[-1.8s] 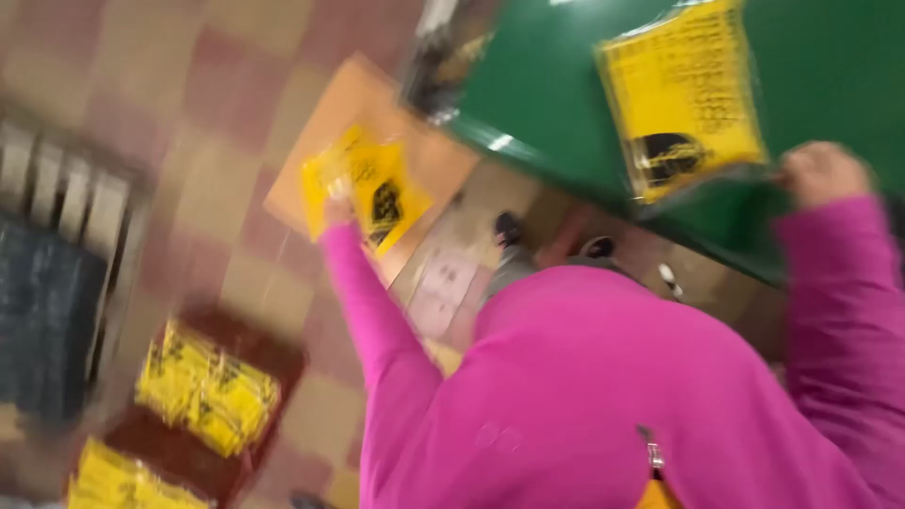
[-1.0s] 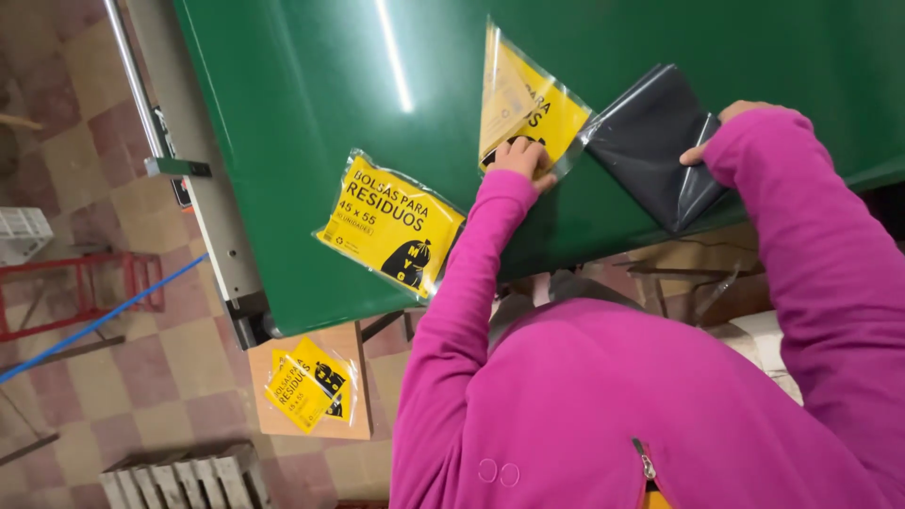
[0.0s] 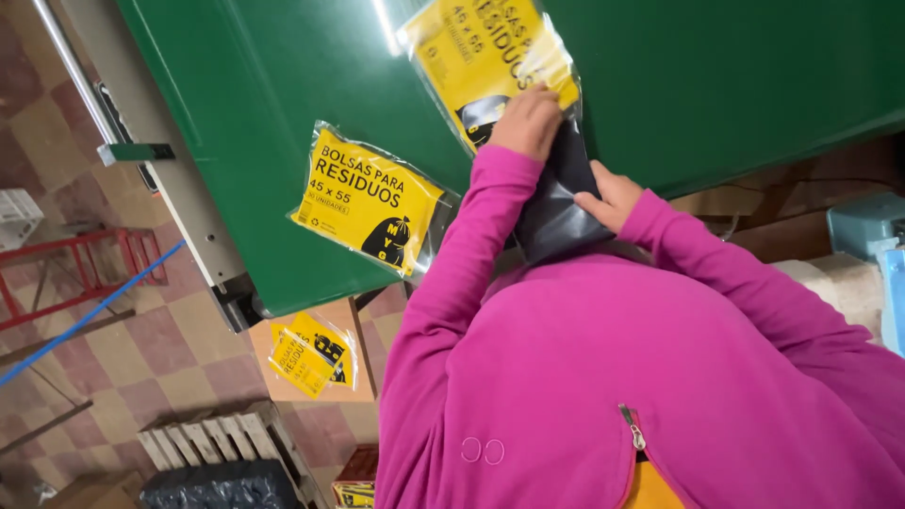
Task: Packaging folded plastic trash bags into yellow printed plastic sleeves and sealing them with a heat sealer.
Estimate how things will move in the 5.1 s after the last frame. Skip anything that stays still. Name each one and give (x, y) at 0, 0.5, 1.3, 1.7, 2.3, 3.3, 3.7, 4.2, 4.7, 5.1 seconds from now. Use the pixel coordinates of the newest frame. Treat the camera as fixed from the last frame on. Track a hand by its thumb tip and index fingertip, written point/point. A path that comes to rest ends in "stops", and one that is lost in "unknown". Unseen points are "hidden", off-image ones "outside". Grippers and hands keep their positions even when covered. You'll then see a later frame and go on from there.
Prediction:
yellow printed plastic sleeve: (369, 201) (369, 201) (369, 201) (369, 201) (358, 205) (513, 142) (515, 153) (513, 178) (607, 382) (770, 390)
yellow printed plastic sleeve: (488, 64) (490, 81) (410, 153) (355, 212) (337, 208) (513, 161) (509, 153) (507, 170) (607, 379) (764, 402)
left hand: (557, 125)/(552, 110) (476, 167)/(466, 166) (343, 241)/(319, 250) (389, 268)/(375, 261) (340, 238)/(308, 215) (445, 153)/(419, 156) (543, 175)/(491, 112) (535, 206)/(499, 116) (598, 369)/(646, 326) (790, 377)/(806, 362)
right hand: (578, 197)/(585, 173) (571, 116)/(572, 119) (478, 68)/(487, 95) (445, 183)/(452, 180) (359, 181)/(346, 158) (599, 96)/(587, 74) (603, 100)/(591, 81) (584, 123)/(567, 102) (631, 416)/(626, 384) (847, 448)/(838, 419)

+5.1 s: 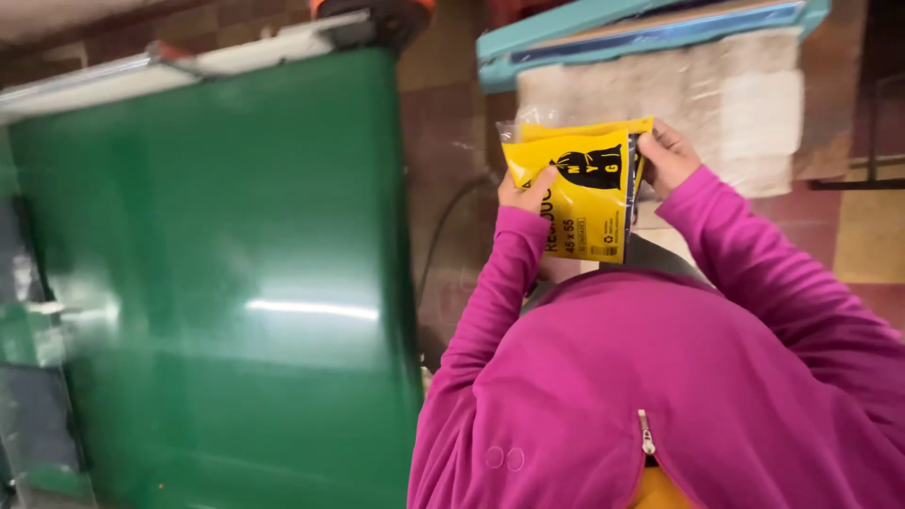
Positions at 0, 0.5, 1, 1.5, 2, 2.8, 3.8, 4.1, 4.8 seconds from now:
yellow printed plastic sleeve: (583, 177) (676, 140) (691, 113) (683, 112) (681, 106) (692, 78) (690, 96) (690, 102) (686, 104)
yellow printed plastic sleeve: (573, 195) (581, 151) (558, 131) (559, 126) (571, 118) (569, 97) (567, 108) stops
left hand: (549, 171)/(541, 155) (532, 118)/(529, 124) (509, 72)/(500, 80) (510, 67)/(502, 79) (536, 79)/(518, 69) (616, 94)/(592, 45) (696, 133)/(694, 69) (698, 142)/(699, 79) (608, 210)/(598, 164)
right hand: (636, 132)/(616, 128) (717, 66)/(709, 77) (753, 29)/(754, 36) (747, 24)/(751, 27) (699, 60)/(741, 41) (632, 98)/(638, 41) outside (692, 5)/(702, 3) (706, 5)/(721, 5)

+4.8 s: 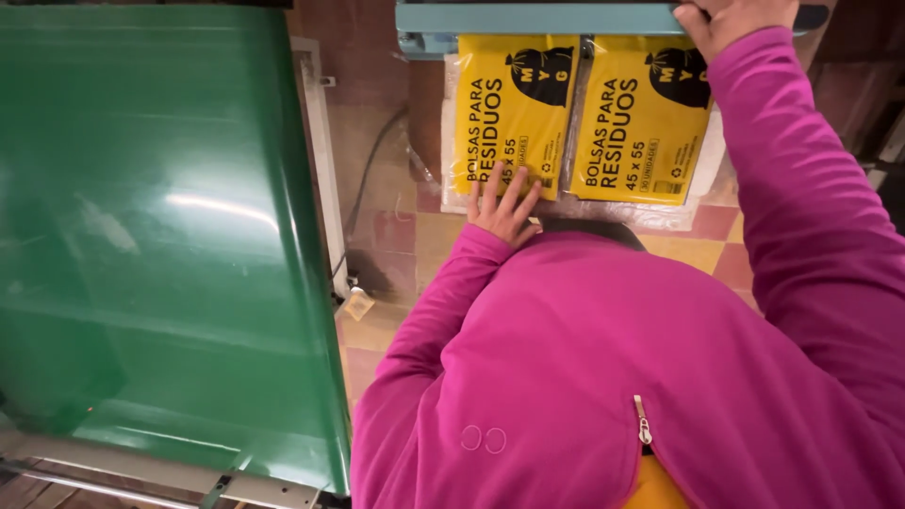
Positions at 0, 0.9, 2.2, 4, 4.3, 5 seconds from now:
light blue heat sealer: (601, 20) (596, 29) (617, 14) outside stops
folded black trash bags: hidden hidden (193, 224) (193, 224) (193, 224) (229, 212)
left hand: (541, 226)/(537, 181) (470, 107)/(463, 113) (504, 116)/(480, 112) (375, 276)/(395, 262) (375, 298)/(349, 299) (319, 299)/(299, 289)
right hand: (685, 13)/(701, 13) (668, 19)/(684, 9) (665, 84)/(675, 59) unknown

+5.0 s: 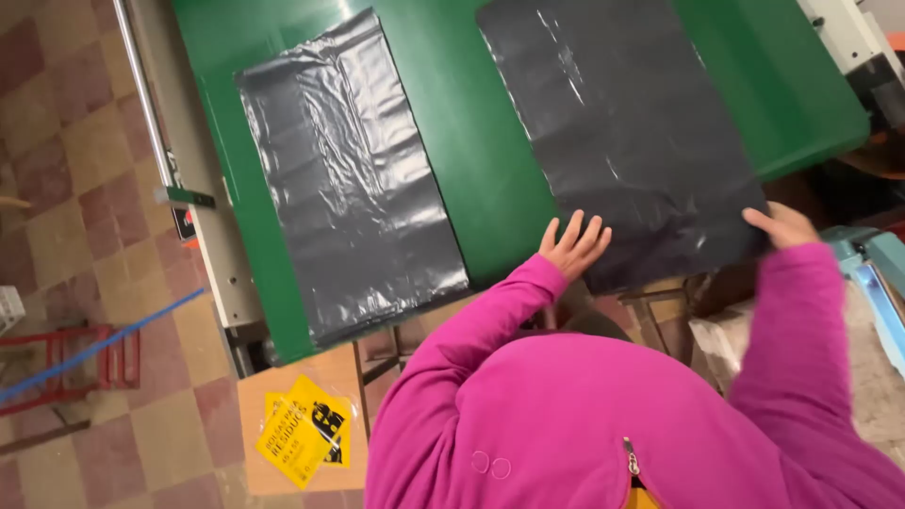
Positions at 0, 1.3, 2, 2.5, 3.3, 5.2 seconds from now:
folded black trash bags: (622, 134) (589, 113) (623, 107) (637, 115) (656, 130) (583, 120)
folded black trash bags: (353, 177) (353, 177) (353, 177) (353, 177) (353, 177) (402, 178)
left hand: (586, 247)/(608, 228) (513, 133)/(513, 146) (516, 103)/(505, 102) (603, 167)/(573, 110) (602, 124)/(582, 123) (318, 204)/(315, 200)

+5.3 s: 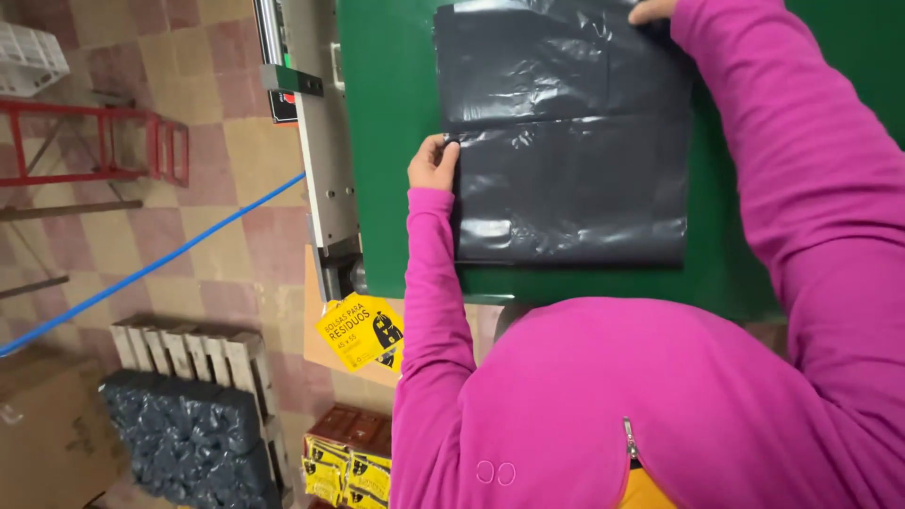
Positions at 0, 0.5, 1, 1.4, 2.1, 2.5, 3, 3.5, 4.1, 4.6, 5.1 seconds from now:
folded black trash bags: (566, 136) (545, 199) (538, 241) (549, 252) (588, 299) (655, 254) (592, 320) (553, 241) (572, 274) (674, 346) (603, 336)
yellow printed plastic sleeve: (361, 331) (361, 331) (361, 331) (361, 331) (361, 331) (361, 331) (361, 331) (352, 330) (356, 321) (545, 160) (526, 167)
left hand: (456, 144)/(453, 138) (448, 146)/(440, 146) (433, 160)/(433, 161) (532, 217)/(517, 168) (552, 263)/(552, 262) (576, 206)/(553, 204) (586, 228)/(567, 209) (392, 332)/(384, 331) (378, 336)/(378, 331) (567, 238)/(556, 219) (571, 229)/(565, 216)
right hand: (632, 19)/(642, 14) (631, 173)/(625, 164) (620, 272)/(619, 262) (520, 207)/(543, 157) (573, 315)/(554, 293) (659, 278)/(658, 260) (634, 234)/(658, 171) (598, 208)/(616, 173) (616, 240)/(627, 226) (725, 310)/(721, 274) (632, 302)/(641, 276)

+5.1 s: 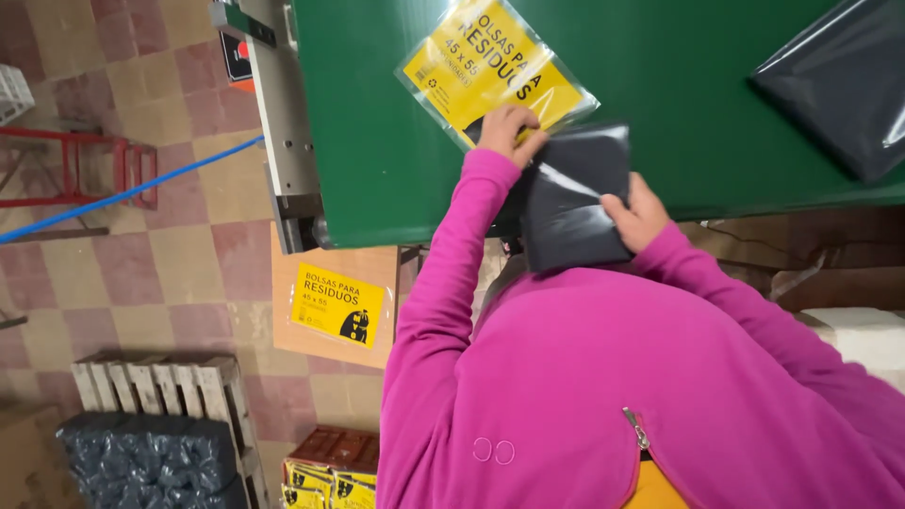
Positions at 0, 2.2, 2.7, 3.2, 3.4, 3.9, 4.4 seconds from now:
folded black trash bags: (841, 85) hidden hidden hidden (835, 100) (836, 117) (799, 170)
yellow printed plastic sleeve: (492, 76) hidden (461, 114) stops
yellow printed plastic sleeve: (337, 305) (337, 305) (332, 292) (499, 154) (650, 92) (639, 73) (645, 72)
left hand: (540, 135)/(533, 123) (377, 304)/(375, 299) (371, 312)/(368, 303) (528, 204)/(520, 199) (640, 131)/(637, 123) (672, 149)/(665, 113) (682, 117)/(683, 105)

